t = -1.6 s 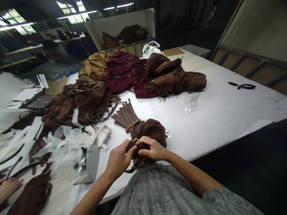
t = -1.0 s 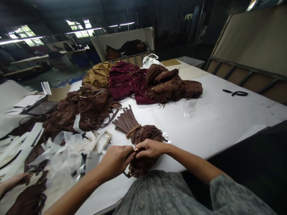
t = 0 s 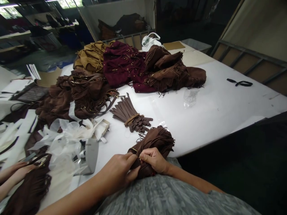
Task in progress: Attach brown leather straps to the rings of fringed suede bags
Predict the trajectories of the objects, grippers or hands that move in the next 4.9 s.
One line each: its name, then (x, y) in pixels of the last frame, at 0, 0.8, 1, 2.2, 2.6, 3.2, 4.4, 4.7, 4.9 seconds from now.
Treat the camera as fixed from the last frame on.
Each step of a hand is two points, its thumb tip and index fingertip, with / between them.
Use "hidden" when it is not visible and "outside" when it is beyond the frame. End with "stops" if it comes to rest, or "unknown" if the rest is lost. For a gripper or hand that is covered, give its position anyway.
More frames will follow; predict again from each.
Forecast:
brown fringed suede bag: (152, 149) (144, 144) (145, 141) hidden hidden (155, 151) (159, 140) (156, 144) (154, 145)
left hand: (137, 167)/(136, 168) (132, 158)/(134, 158) (130, 155)/(132, 157) unknown
right hand: (139, 155)/(142, 165) (136, 153)/(139, 155) (137, 155)/(140, 155) unknown

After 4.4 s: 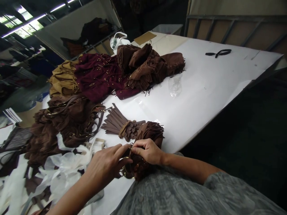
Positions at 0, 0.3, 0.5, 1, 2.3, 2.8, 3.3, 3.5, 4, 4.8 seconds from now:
brown fringed suede bag: (144, 149) (144, 154) (142, 156) (142, 160) (135, 155) (139, 152) (144, 157) (147, 158) (146, 158) (141, 155)
left hand: (130, 158)/(129, 149) (130, 167)/(126, 166) (129, 172)/(130, 169) (129, 187)/(127, 174) (120, 163)/(122, 166) (119, 174)/(119, 175) (130, 173)/(130, 174) (132, 177)/(133, 178) (130, 177)/(130, 179) (131, 179)/(126, 182)
right hand: (131, 151)/(131, 155) (129, 159)/(131, 164) (128, 164)/(130, 169) (127, 170)/(130, 175) (126, 175)/(125, 165) (126, 170)/(128, 172) (131, 169)/(137, 175) (134, 169)/(139, 176) (131, 168)/(136, 175) (133, 190)/(128, 173)

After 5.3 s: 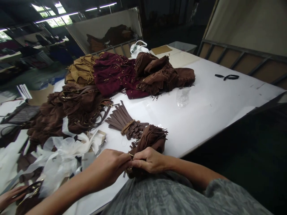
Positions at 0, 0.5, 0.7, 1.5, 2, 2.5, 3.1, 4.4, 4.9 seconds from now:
brown fringed suede bag: (148, 149) (149, 151) (150, 151) (140, 155) (131, 156) (114, 175) (99, 171) (123, 163) (123, 167)
brown leather strap: hidden hidden hidden (115, 135) (103, 126) (83, 124) (76, 129) (109, 116) (73, 173)
left hand: (132, 161)/(127, 168) (132, 162)/(133, 161) (134, 159)/(132, 160) (124, 143)/(126, 141) (106, 137)/(109, 132) (76, 129)/(80, 132) (70, 129)/(71, 135) (101, 125)/(104, 125) unknown
right hand: (133, 168)/(134, 168) (136, 156)/(139, 160) (138, 152)/(140, 158) (139, 132)/(136, 131) (133, 126)/(134, 128) (133, 113)/(137, 126) (124, 133)/(124, 136) (138, 130)/(133, 122) (141, 143)/(129, 130)

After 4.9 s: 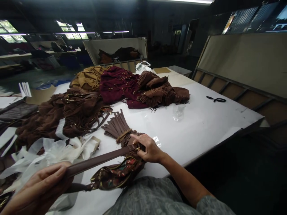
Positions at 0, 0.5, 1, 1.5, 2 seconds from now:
brown fringed suede bag: (120, 170) (107, 185) (129, 154) (132, 150) (129, 153)
brown leather strap: (74, 170) (78, 159) (83, 148) (102, 149) (94, 158)
right hand: (139, 149)/(130, 135) (132, 166)/(128, 150) (142, 127)/(143, 125) (148, 126)/(148, 122) (144, 132)/(141, 125)

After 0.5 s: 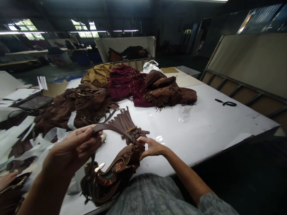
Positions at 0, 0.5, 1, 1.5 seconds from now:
brown fringed suede bag: (114, 174) (136, 148) (138, 145) (136, 147)
brown leather strap: (92, 147) (97, 136) (112, 141) (106, 147)
right hand: (138, 160)/(134, 145) (149, 124)/(149, 122) (154, 124)/(154, 120) (150, 129)/(148, 122)

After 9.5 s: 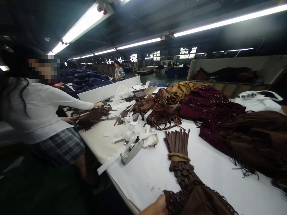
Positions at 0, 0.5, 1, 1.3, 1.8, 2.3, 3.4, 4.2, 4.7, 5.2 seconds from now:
brown fringed suede bag: (202, 202) (227, 214) outside outside outside outside outside outside outside outside
brown leather strap: hidden hidden hidden hidden hidden hidden hidden hidden (185, 141) (200, 126)
left hand: (171, 188)/(174, 187) (156, 181)/(157, 189) (187, 175)/(184, 167) (197, 187)/(199, 184) (194, 201)/(189, 193) outside (200, 196)/(195, 193) (196, 173)/(195, 174) (191, 148)/(187, 145) (196, 132)/(195, 133)

